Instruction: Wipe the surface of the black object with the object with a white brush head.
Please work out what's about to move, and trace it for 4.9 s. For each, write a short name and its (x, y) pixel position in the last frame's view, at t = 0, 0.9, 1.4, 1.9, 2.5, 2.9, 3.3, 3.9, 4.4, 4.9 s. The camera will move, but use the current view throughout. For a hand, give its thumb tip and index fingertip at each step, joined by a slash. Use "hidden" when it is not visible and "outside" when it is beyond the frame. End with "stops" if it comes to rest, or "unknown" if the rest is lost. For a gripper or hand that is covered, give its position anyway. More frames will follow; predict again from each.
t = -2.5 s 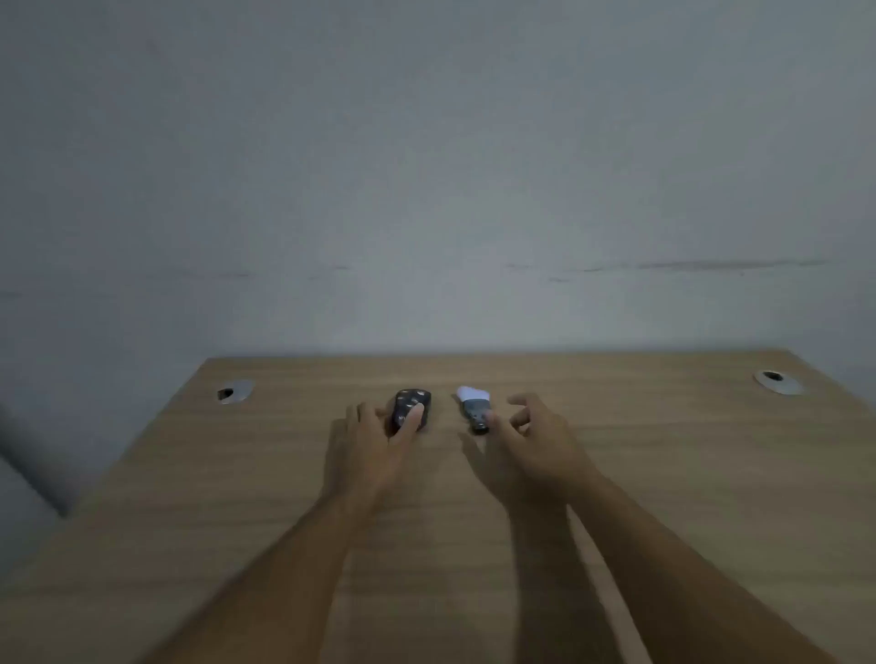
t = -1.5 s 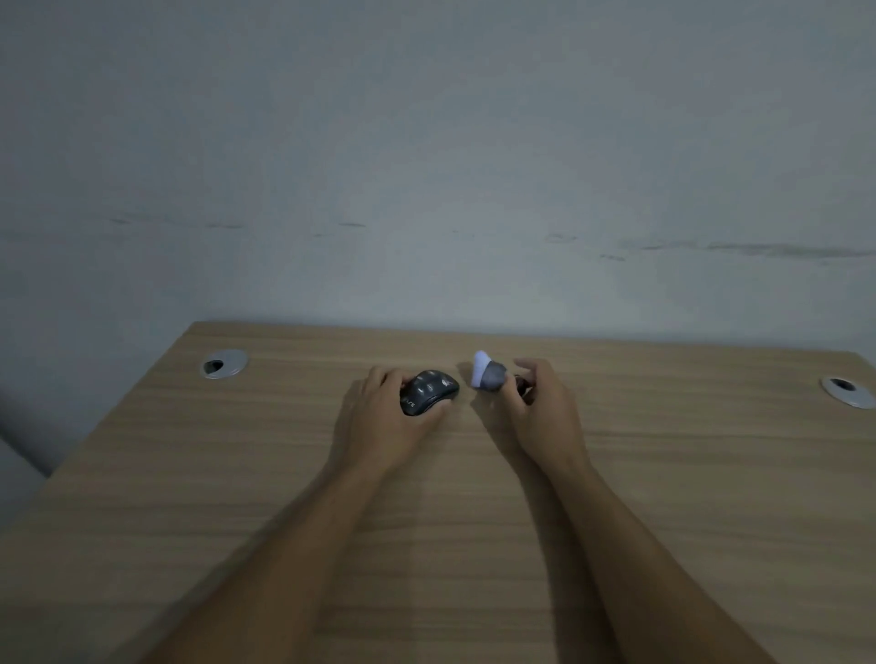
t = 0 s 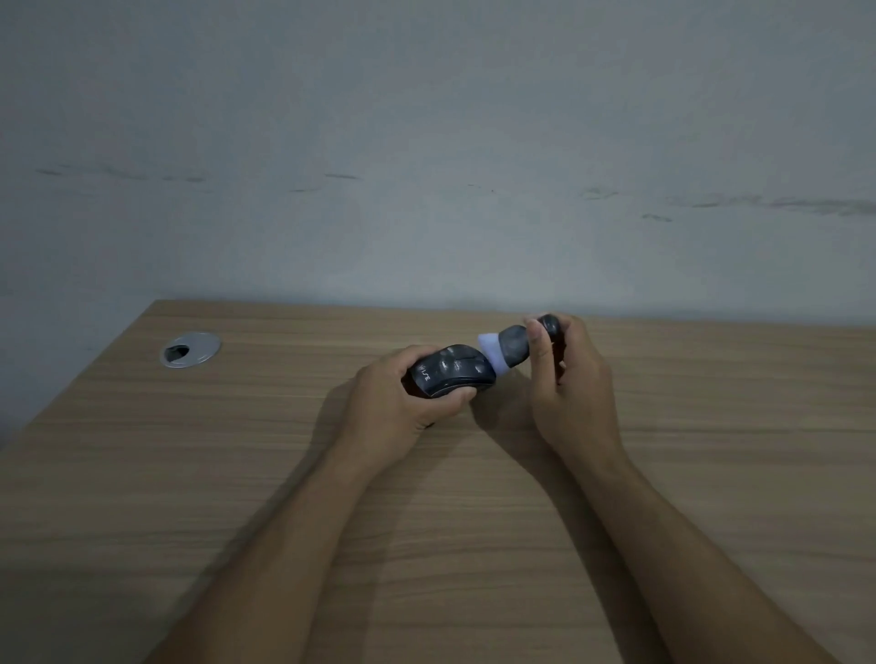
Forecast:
dark-handled brush with white bristles: (519, 342) (532, 342) (524, 341) (522, 343) (497, 355) (499, 347) (522, 342) (484, 348) (500, 341) (518, 341)
right hand: (539, 327)/(533, 330) (550, 329)/(544, 334) (547, 328)/(539, 329) (543, 327)/(533, 325) (516, 337)/(509, 335) (518, 335)/(515, 334) (540, 329)/(536, 334) (504, 334)/(500, 332) (522, 327)/(518, 324) (537, 329)/(531, 331)

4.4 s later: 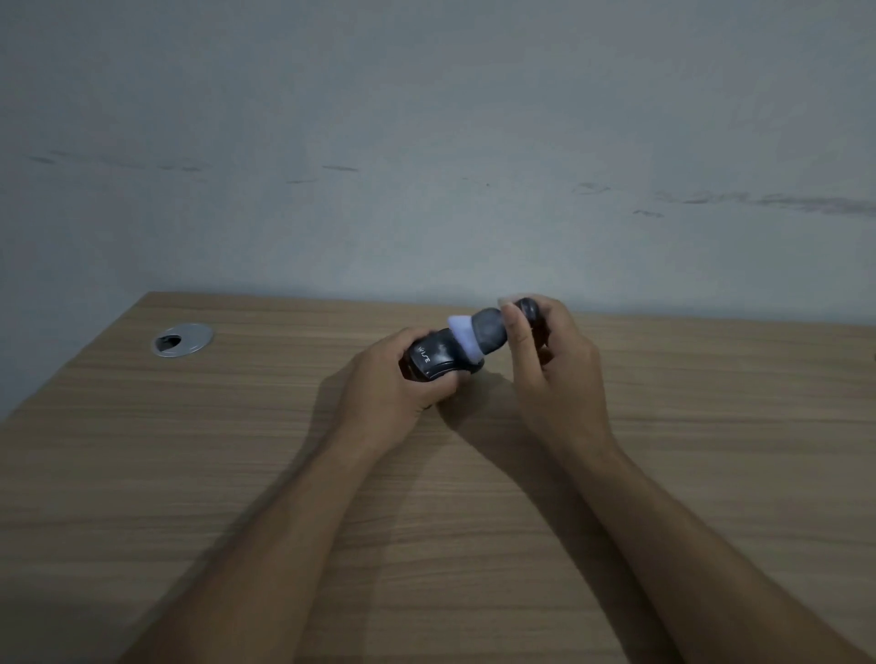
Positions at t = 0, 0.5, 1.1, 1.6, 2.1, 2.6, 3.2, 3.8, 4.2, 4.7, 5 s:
dark-handled brush with white bristles: (494, 327) (511, 329) (504, 327) (502, 335) (496, 342) (500, 341) (502, 336) (465, 351) (513, 328) (511, 330) (500, 334)
left hand: (462, 377)/(447, 341) (456, 372)/(442, 337) (454, 378)/(442, 336) (455, 384)/(447, 333) (452, 367)/(432, 332) (456, 378)/(444, 329) (446, 387)/(459, 321) (433, 387)/(448, 316) (452, 380)/(455, 317) (459, 374)/(445, 320) (461, 380)/(451, 333)
right hand: (516, 314)/(512, 311) (530, 317)/(524, 320) (525, 320)/(521, 314) (517, 328)/(515, 319) (512, 333)/(506, 326) (517, 329)/(512, 325) (523, 323)/(521, 319) (485, 337)/(483, 332) (534, 318)/(530, 319) (532, 320)/(528, 321) (525, 319)/(519, 322)

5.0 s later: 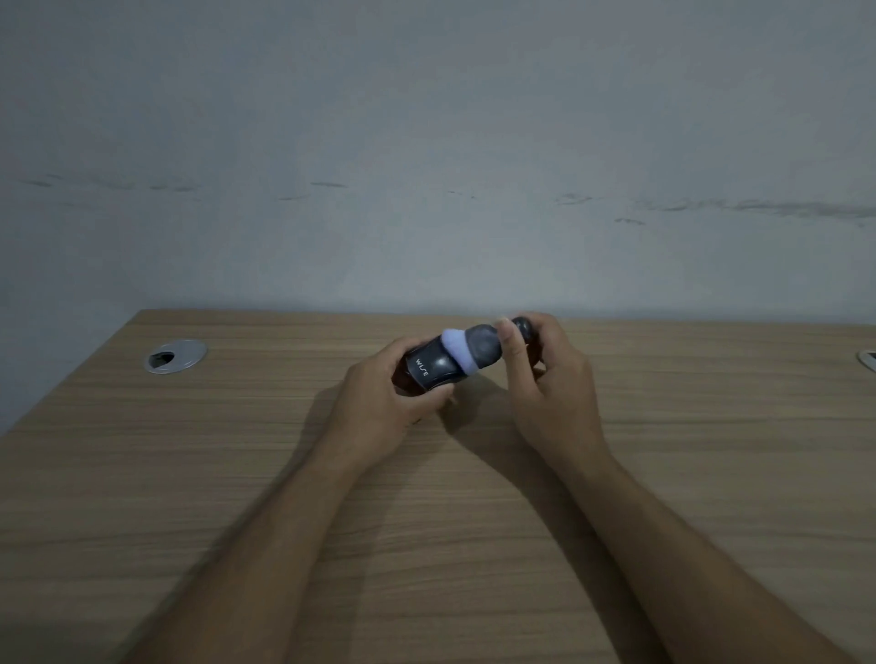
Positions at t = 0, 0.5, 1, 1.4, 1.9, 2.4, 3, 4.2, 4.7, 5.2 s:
black computer mouse: (434, 361) (436, 369) (430, 361) (417, 347) (417, 368) (439, 347) (436, 357) (435, 346) (411, 340) (419, 346)
dark-handled brush with white bristles: (487, 342) (481, 346) (480, 343) (435, 369) (446, 351) (500, 337) (446, 378) (508, 336) (474, 341) (494, 348)
left hand: (451, 389)/(440, 342) (456, 395)/(443, 357) (446, 386)/(431, 345) (422, 382)/(415, 336) (438, 391)/(428, 360) (452, 377)/(438, 319) (426, 387)/(449, 331) (450, 375)/(428, 335) (442, 368)/(405, 348) (438, 372)/(409, 344)
right hand: (511, 328)/(506, 331) (503, 333)/(496, 333) (499, 338)/(499, 335) (455, 360)/(458, 351) (465, 346)/(472, 337) (515, 331)/(521, 329) (458, 355)/(462, 354) (528, 324)/(522, 336) (494, 336)/(487, 337) (510, 334)/(505, 339)

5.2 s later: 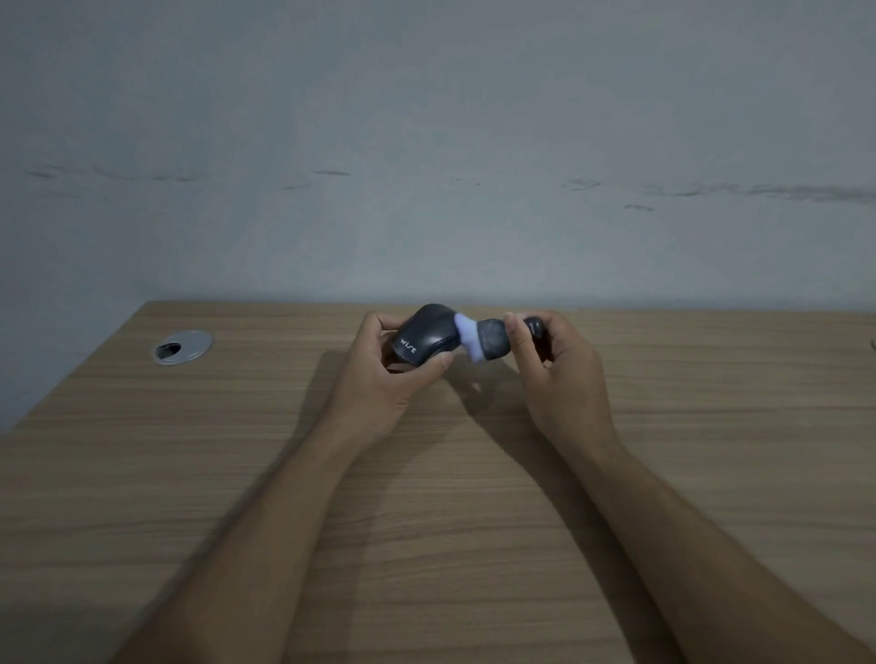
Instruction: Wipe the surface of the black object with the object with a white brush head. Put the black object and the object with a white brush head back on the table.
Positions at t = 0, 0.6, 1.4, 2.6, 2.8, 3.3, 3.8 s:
black computer mouse: (424, 335) (435, 348) (442, 345) (433, 314) (437, 315) (457, 331) (425, 359)
dark-handled brush with white bristles: (500, 337) (474, 344) (509, 328) (484, 315) (476, 323) (500, 334) (512, 354)
left hand: (444, 362)/(414, 333) (438, 385)/(438, 328) (445, 375)/(440, 325) (418, 308)/(441, 326) (433, 311)/(442, 338) (453, 329)/(454, 349) (453, 361)/(408, 361)
right hand: (516, 323)/(511, 328) (496, 329)/(498, 330) (526, 317)/(524, 320) (508, 321)/(506, 308) (499, 329)/(496, 316) (513, 332)/(509, 322) (489, 370)/(486, 356)

